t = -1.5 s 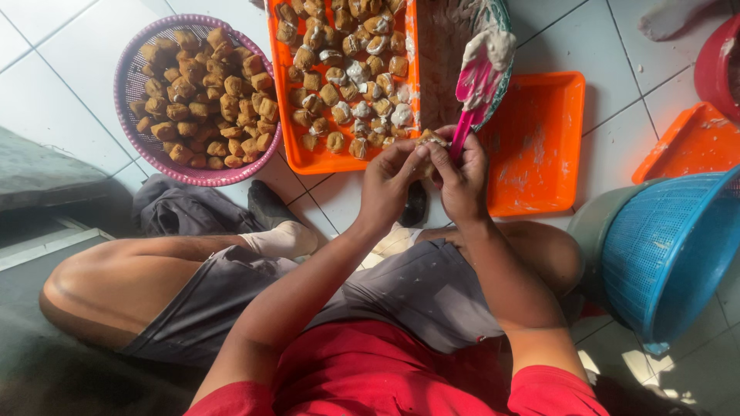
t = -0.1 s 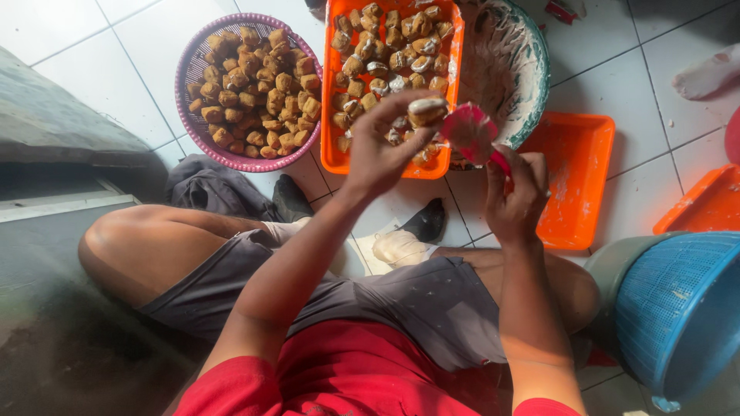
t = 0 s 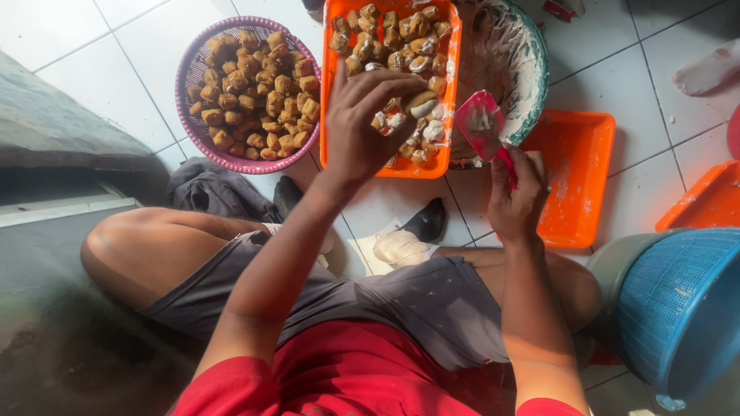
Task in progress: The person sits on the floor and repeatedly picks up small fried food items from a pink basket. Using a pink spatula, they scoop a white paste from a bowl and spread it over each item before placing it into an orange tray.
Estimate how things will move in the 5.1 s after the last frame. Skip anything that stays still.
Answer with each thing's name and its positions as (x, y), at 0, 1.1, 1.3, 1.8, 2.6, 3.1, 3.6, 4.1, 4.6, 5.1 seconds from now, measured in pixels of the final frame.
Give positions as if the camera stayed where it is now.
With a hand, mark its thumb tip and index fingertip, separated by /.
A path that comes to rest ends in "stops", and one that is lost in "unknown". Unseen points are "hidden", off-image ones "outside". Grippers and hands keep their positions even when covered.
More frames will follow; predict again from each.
pink spatula: (487, 135) (549, 109) (542, 104) (484, 112) (517, 60) (517, 106) (504, 116) (480, 132) (481, 131) (476, 138)
fried tofu piece: (421, 104) (344, 154) (351, 150) stops
fried tofu piece: hidden hidden hidden hidden hidden (347, 105) (457, 149) (435, 104) (449, 123) (435, 128)
left hand: (411, 108)/(419, 86) (346, 159)/(338, 135) (294, 126)/(287, 118) (266, 143)/(254, 127) (246, 139)/(244, 135) (346, 106)/(339, 96) (452, 152)/(457, 139) (431, 111)/(428, 116) (445, 129)/(450, 128) (442, 143)/(436, 111)
right hand: (495, 156)/(498, 145) (550, 136)/(524, 128) (537, 112)/(531, 104) (478, 123)/(479, 119) (514, 66)/(510, 68) (487, 142)/(492, 143) (473, 152)/(471, 150) (487, 148)/(460, 155) (489, 146)/(493, 121) (486, 152)/(495, 126)

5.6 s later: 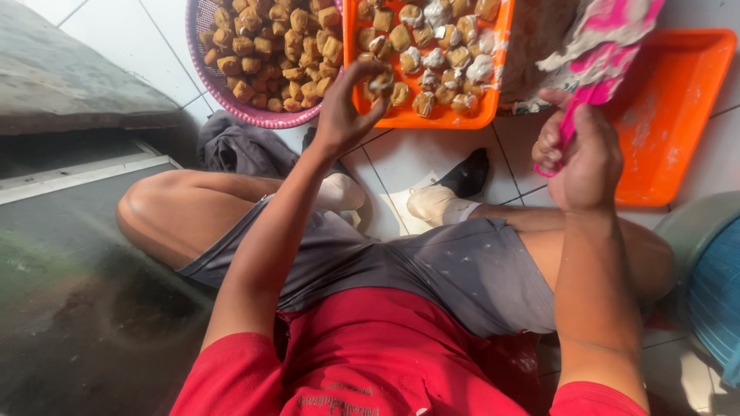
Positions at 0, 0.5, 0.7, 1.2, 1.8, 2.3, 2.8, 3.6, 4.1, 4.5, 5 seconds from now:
pink spatula: (604, 58) (667, 52) (648, 17) (540, 37) outside (556, 25) (537, 52) (499, 77) (497, 79) (464, 105) (533, 47)
fried tofu piece: hidden hidden hidden hidden hidden (371, 40) (493, 102) (458, 56) (459, 66) (412, 50) (372, 80)
left hand: (387, 96)/(383, 67) (336, 85)/(328, 62) (280, 87)/(275, 53) (282, 79)/(276, 76) (284, 87)/(280, 77) (362, 53)/(360, 50) (472, 108)/(472, 116) (456, 70)/(457, 58) (460, 88)/(455, 53) (408, 67)/(402, 44) (372, 87)/(363, 72)
right hand: (586, 101)/(545, 95) (650, 86)/(618, 75) (615, 55)/(617, 30) (537, 52)/(536, 49) outside (519, 86)/(524, 87) (499, 110)/(501, 105) (500, 114)/(478, 106) (504, 113)/(512, 87) (489, 124)/(493, 99) (532, 96)/(513, 87)

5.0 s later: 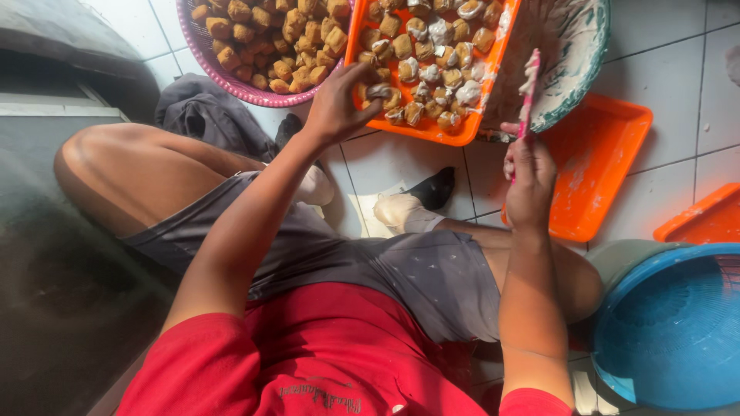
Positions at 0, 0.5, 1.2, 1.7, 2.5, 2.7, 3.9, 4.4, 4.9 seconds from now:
pink spatula: (528, 98) (593, 79) (511, 65) (548, 31) (563, 114) (585, 122) (550, 122) (550, 119) (590, 118)
fried tofu piece: (377, 91) (360, 79) (360, 79) (360, 79) (360, 79) (360, 79) (360, 79) (360, 79) hidden
fried tofu piece: hidden hidden hidden hidden (501, 128) (530, 137) (542, 104) (531, 99) (372, 103)
left hand: (380, 97)/(374, 80) (296, 55)/(285, 36) (284, 87)/(271, 70) (271, 81)/(264, 78) (500, 124)/(494, 108) (524, 143)/(524, 124) (527, 124)/(553, 81) (529, 115)/(533, 80) (378, 112)/(374, 83)
right hand: (521, 139)/(504, 128) (569, 104)/(568, 89) (506, 78)/(502, 71) (546, 52)/(536, 54) (521, 147)/(528, 144) (533, 147)/(540, 147) (538, 149)/(532, 138) (551, 147)/(565, 127) (577, 145)/(553, 135)

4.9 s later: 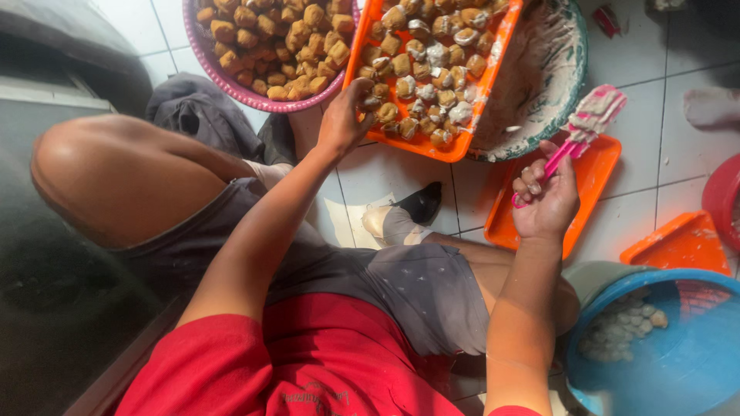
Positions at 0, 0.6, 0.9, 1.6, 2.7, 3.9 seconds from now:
pink spatula: (584, 131) (550, 118) (509, 144) (555, 84) (545, 123) (560, 113)
fried tofu piece: (370, 102) (379, 86) stops
fried tofu piece: hidden hidden hidden hidden (479, 109) (502, 131)
left hand: (375, 113)/(372, 83) (286, 32)/(277, 11) (280, 32)/(272, 18) (259, 32)/(256, 18) (488, 124)/(486, 107) (501, 126)/(504, 127)
right hand: (570, 157)/(547, 146) (541, 123)/(536, 118) (514, 118)/(510, 112) (546, 102)/(541, 98) (506, 141)/(512, 145) (520, 134)/(515, 134)

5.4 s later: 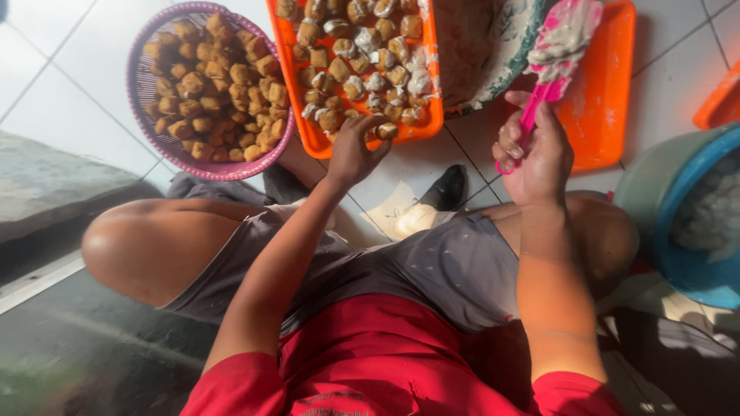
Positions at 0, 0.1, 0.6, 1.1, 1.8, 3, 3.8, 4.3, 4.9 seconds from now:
pink spatula: (555, 67) (557, 64) (475, 56) (469, 26) (479, 15) (460, 79) (503, 71) (514, 77) (480, 79)
fried tofu piece: hidden hidden hidden hidden (439, 67) (423, 60) (423, 34) (338, 46) hidden
left hand: (392, 141)/(389, 110) (397, 143)/(394, 109) (224, 123)/(190, 101) (195, 125)/(183, 123) (452, 93)/(444, 62) (424, 71)/(412, 38) (420, 56)/(427, 20) (342, 66)/(332, 41) (199, 67)/(192, 48)
right hand: (548, 102)/(517, 96) (548, 98)/(521, 89) (471, 67)/(473, 62) (467, 31)/(464, 32) (452, 68)/(460, 66) (474, 108)/(456, 96) (510, 102)/(513, 88) (517, 97)/(488, 92) (486, 57)/(483, 62)

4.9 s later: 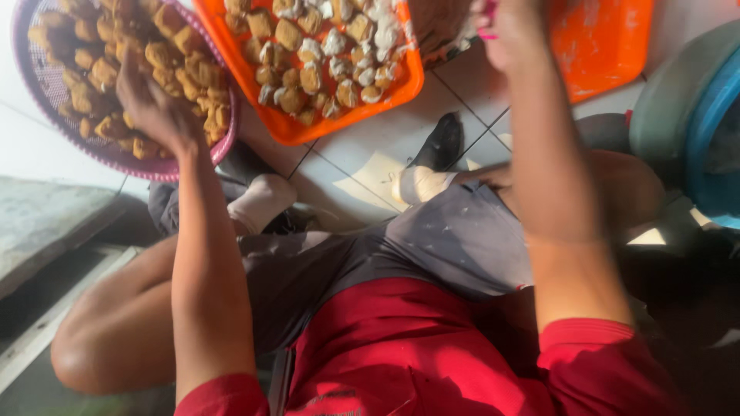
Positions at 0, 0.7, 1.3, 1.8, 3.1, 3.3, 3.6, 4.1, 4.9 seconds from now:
pink spatula: (488, 12) outside outside outside outside (513, 2) (455, 46) (445, 43) (405, 63)
fried tofu piece: hidden hidden hidden hidden (481, 62) (427, 21) (362, 43) (390, 54) (332, 14)
left hand: (151, 74)/(135, 52) (203, 127)/(176, 121) (188, 127)/(181, 122) (182, 142)/(181, 141) (471, 56)/(482, 37) (414, 29)/(425, 19) (355, 28)/(360, 20) (387, 94)/(352, 7) (333, 29)/outside
right hand: outside outside outside outside (499, 44)/(508, 36) (491, 53)/(484, 59) (472, 76)/(448, 89) (464, 80)/(449, 58) (462, 86)/(455, 53)

